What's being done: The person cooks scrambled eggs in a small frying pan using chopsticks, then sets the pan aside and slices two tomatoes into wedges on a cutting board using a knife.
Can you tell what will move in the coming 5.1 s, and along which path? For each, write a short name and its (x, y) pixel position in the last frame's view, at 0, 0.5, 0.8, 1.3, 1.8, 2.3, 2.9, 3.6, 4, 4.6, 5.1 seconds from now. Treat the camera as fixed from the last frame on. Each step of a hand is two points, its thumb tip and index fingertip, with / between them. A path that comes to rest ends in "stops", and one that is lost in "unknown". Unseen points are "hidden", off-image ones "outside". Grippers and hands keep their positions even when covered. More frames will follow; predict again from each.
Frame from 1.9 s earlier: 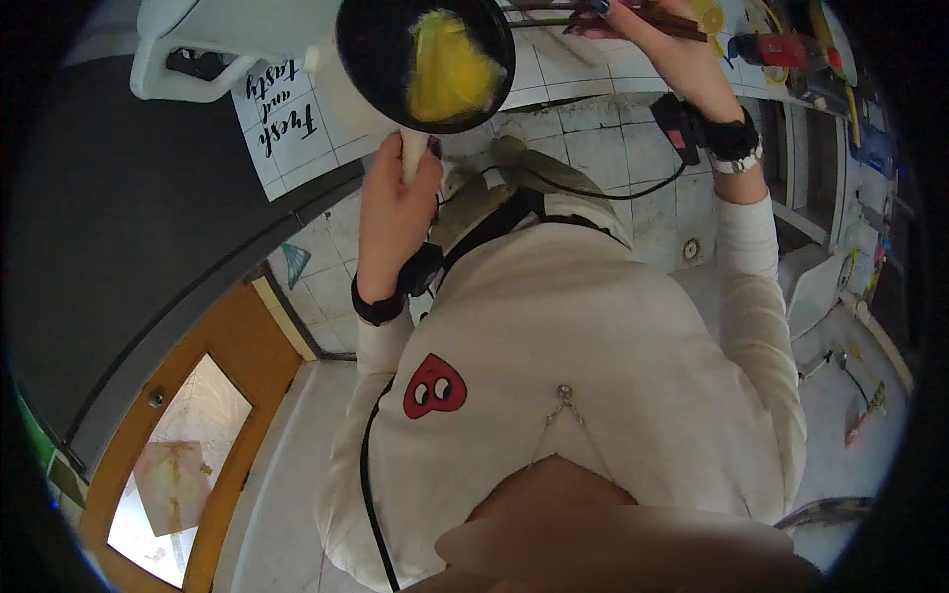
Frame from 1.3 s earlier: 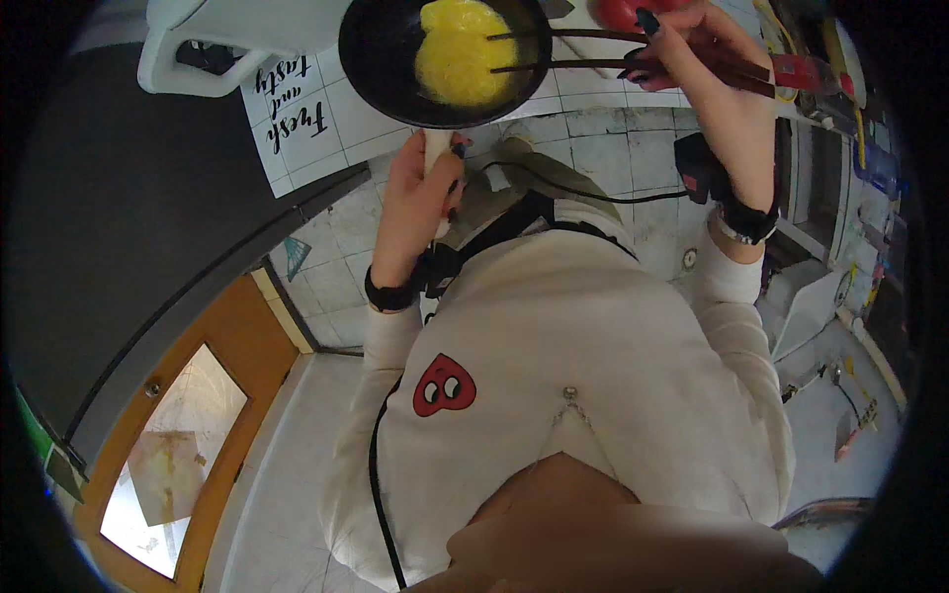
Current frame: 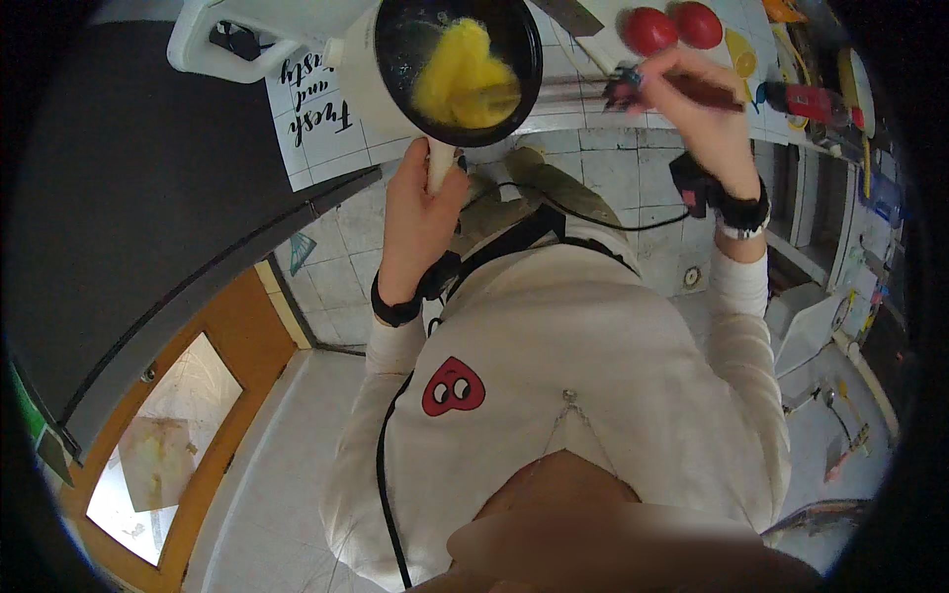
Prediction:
small white pot with black interior: (449, 68) (445, 67) (446, 64) (461, 64) (460, 58) (460, 58) (472, 54) (472, 52) (457, 42) stops
pair of dark wooden chopsticks: (615, 92) (620, 80) (646, 55) (628, 74) (635, 77) (639, 70) (630, 67) (542, 65) (537, 64) (538, 81) (534, 56)
left hand: (457, 174)/(455, 155) (452, 170)/(451, 153) (451, 168)/(450, 153) (461, 166)/(458, 153) (455, 162)/(455, 149) (457, 163)/(457, 147) (478, 158)/(484, 141) (481, 137)/(492, 136) (462, 124)/(476, 120) (413, 155)/(429, 154) (409, 171)/(415, 157)
right hand: (648, 65)/(640, 59) (639, 69)/(633, 68) (639, 57)/(640, 66) (644, 48)/(643, 57) (653, 51)/(653, 61) (646, 68)/(645, 76) (636, 44)/(634, 50) (571, 86)/(610, 21) (566, 63)/(592, 24) (572, 90)/(558, 62) (580, 77)/(618, 41)

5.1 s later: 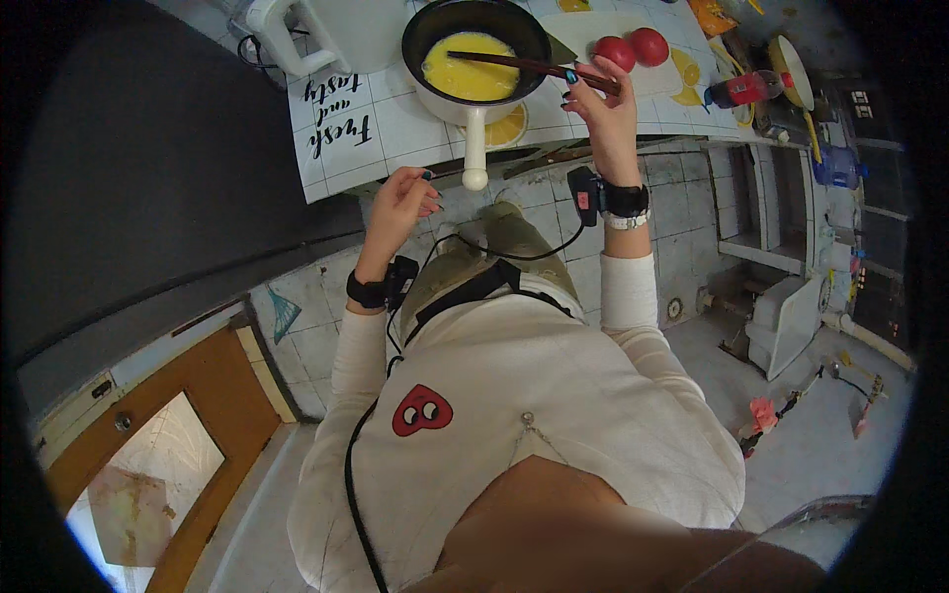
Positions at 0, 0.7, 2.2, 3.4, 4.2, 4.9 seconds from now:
kitchen knife with white handle: (564, 55) (564, 55) (662, 65) (632, 63) (619, 72) (615, 61)
red tomato: (614, 53) (614, 53) (614, 53) (613, 55) (613, 55) (596, 73)
left hand: (423, 182)/(427, 172) (444, 221)/(442, 214) (682, 132)/(677, 86) (614, 75)/(610, 51) (611, 73)/(604, 46) (587, 98)/(579, 58)
right hand: (571, 83)/(595, 58) (661, 167)/(664, 162) (669, 90)/(653, 87) (656, 77)/(656, 90) (643, 89)/(642, 99) (639, 67)/(641, 89)

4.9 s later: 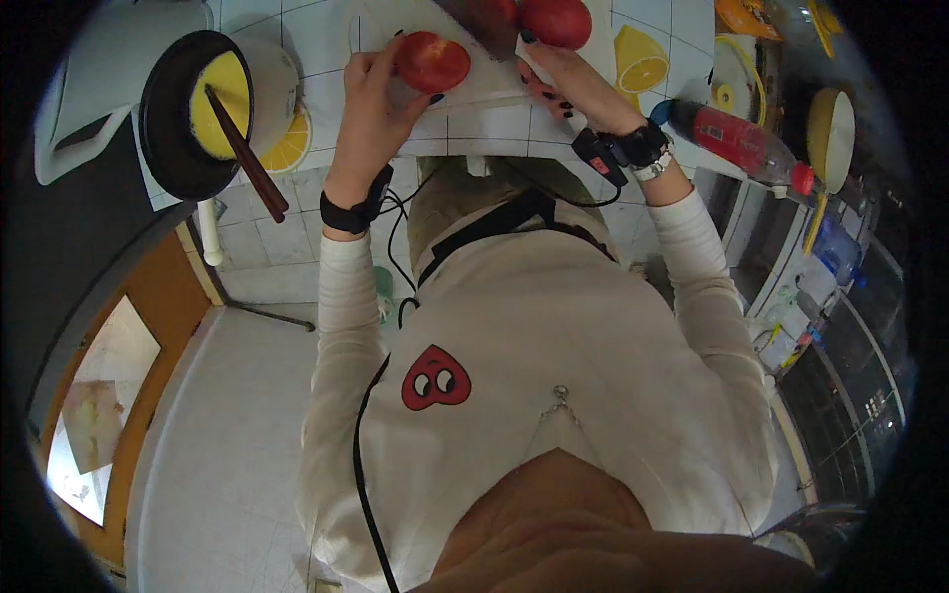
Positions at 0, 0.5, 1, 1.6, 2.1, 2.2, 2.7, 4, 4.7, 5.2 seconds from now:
kitchen knife with white handle: (497, 33) (498, 29) (467, 51) (469, 50) (466, 49) (457, 45) (479, 51) (465, 58) (459, 52) (461, 73)
red tomato: (432, 62) (425, 72) (437, 51) (446, 44) (449, 47) (448, 46) (440, 65) (434, 56) (430, 61) (432, 64)
left hand: (422, 94)/(407, 39) (428, 98)/(409, 42) (445, 77)/(407, 37) (455, 69)/(419, 40) (460, 74)/(421, 43) (457, 73)/(418, 43) (462, 82)/(413, 55) (428, 71)/(419, 59) (412, 80)/(407, 70) (418, 76)/(413, 69)
right hand: (527, 48)/(526, 81) (540, 66)/(537, 87) (523, 89)/(527, 108) (519, 88)/(526, 97) (505, 83)/(510, 89) (504, 82)/(507, 88) (528, 79)/(533, 90) (511, 98)/(516, 104) (509, 84)/(514, 90) (511, 114)/(516, 117)

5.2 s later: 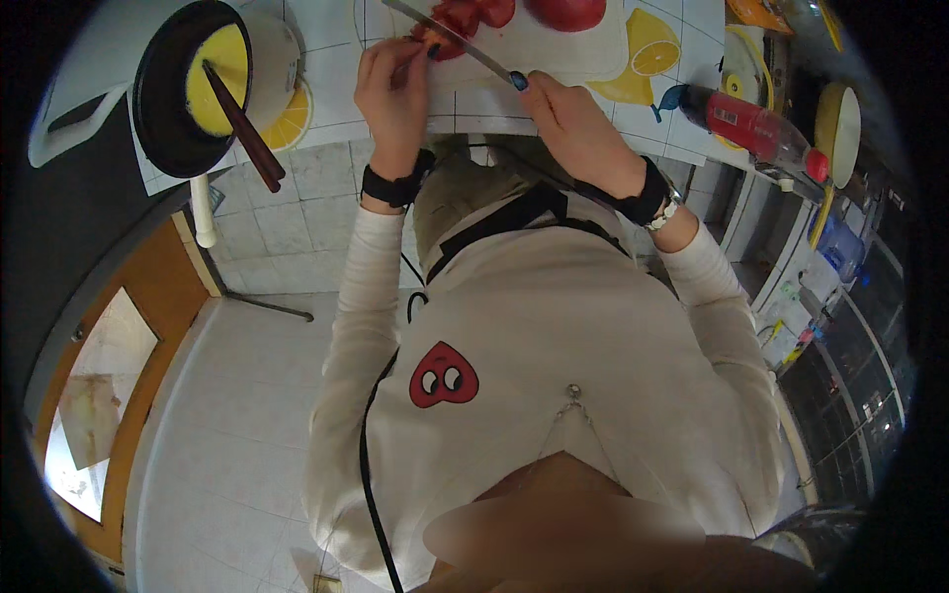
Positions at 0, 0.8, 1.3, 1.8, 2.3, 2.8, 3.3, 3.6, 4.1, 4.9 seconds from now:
kitchen knife with white handle: (470, 49) (485, 59) (479, 45) (476, 70) (477, 79) (480, 82) (477, 74) (464, 68) (483, 67) (520, 19)
red tomato: (440, 39) (452, 41) (441, 50) (444, 53) (439, 55) (439, 57) (439, 58) (455, 63) (475, 67) (475, 67)
left hand: (424, 53)/(419, 44) (437, 55)/(434, 48) (424, 63)/(421, 55) (420, 65)/(419, 60) (422, 68)/(419, 60) (421, 65)/(420, 60) (435, 66)/(425, 55) (443, 79)/(441, 70) (434, 79)/(423, 68) (380, 333)/(381, 329)
right hand: (522, 90)/(527, 95) (508, 81)/(513, 86) (519, 71)/(522, 79) (518, 107)/(528, 110) (516, 115)/(525, 113) (512, 114)/(525, 115) (504, 97)/(508, 99) (501, 99)/(505, 96) (542, 115)/(544, 119) (586, 83)/(573, 87)

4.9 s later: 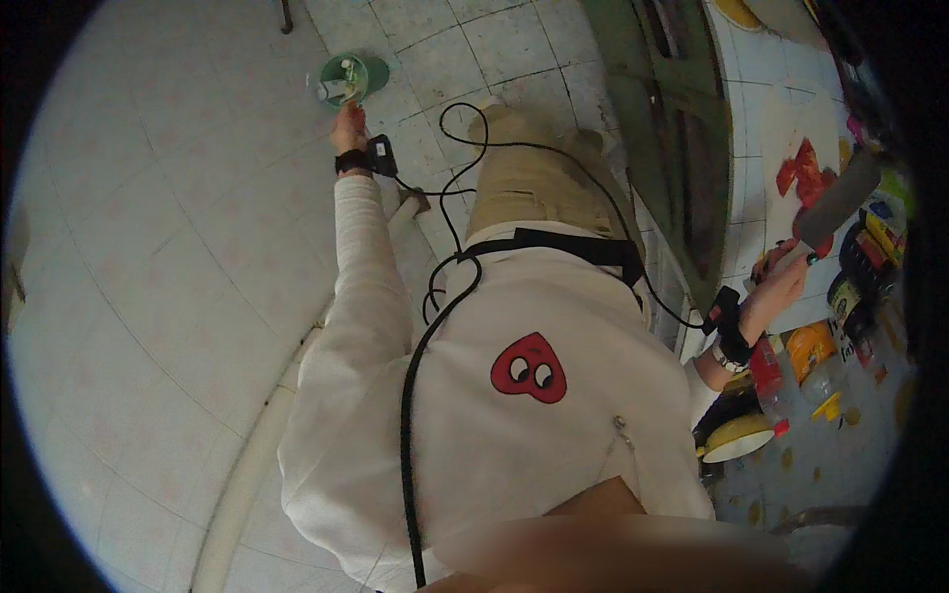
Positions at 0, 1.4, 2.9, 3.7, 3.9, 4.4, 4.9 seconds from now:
kitchen knife with white handle: (833, 208) (856, 257) (864, 218) (857, 203) (860, 192) (864, 217) (860, 203)
red tomato: (798, 173) (901, 203) (891, 205) (883, 203) (880, 198) (874, 194) (869, 195)
left hand: (346, 102)/(349, 101) (860, 180)/(886, 166) (864, 171)/(867, 158) (863, 177)/(865, 167) (860, 172)/(862, 163) (857, 166)/(860, 160) (855, 173)/(857, 168)
right hand: (804, 256)/(785, 240) (836, 281)/(828, 268) (853, 247)/(845, 234) (850, 223)/(841, 220) (847, 209)/(845, 208) (857, 239)/(846, 235) (850, 225)/(843, 225)

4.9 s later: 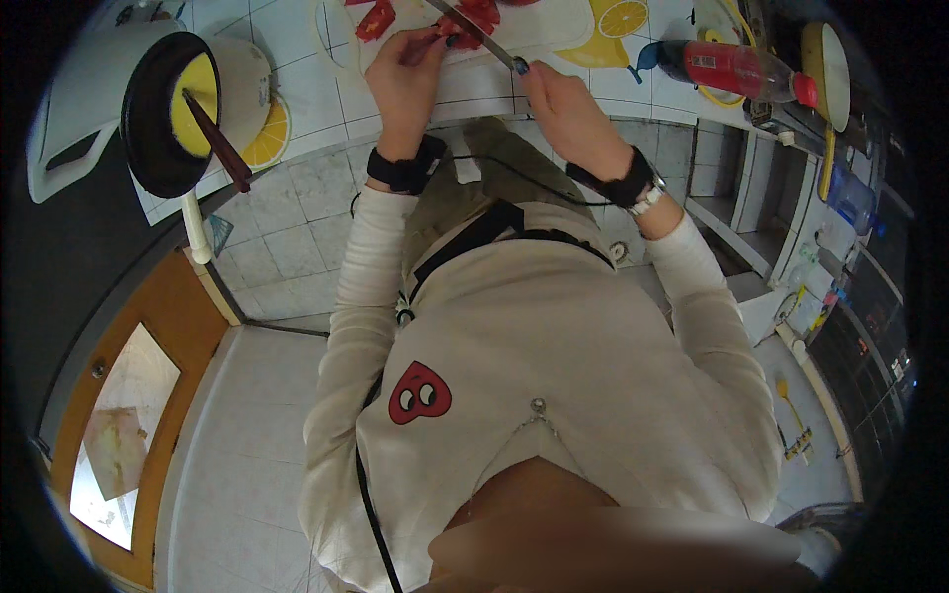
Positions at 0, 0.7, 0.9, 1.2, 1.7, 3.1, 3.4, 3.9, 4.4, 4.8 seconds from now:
kitchen knife with white handle: (486, 40) (478, 37) (524, 56) (465, 23) (549, 41) (598, 57) (609, 60) (500, 80) (447, 14) (425, 32)
red tomato: (461, 31) (463, 36) (456, 34) (450, 33) (447, 28) (447, 28) (447, 28) (447, 28) (482, 14) (467, 22)
red tomato half: hidden hidden hidden hidden hidden outside outside outside (370, 50) (389, 19)
left hand: (443, 42)/(432, 31) (444, 44)/(432, 36) (434, 40)/(421, 32) (430, 42)/(415, 36) (431, 47)/(405, 12) outside outside outside (394, 66)/(339, 40) (394, 45)/(351, 12)
right hand: (525, 84)/(532, 83) (523, 72)/(528, 72) (564, 82)/(567, 92) (533, 57)/(534, 65) (596, 85)/(592, 90) (635, 126)/(634, 117) (643, 128)/(640, 120) (559, 125)/(550, 113) (487, 58)/(484, 64) (489, 73)/(495, 74)

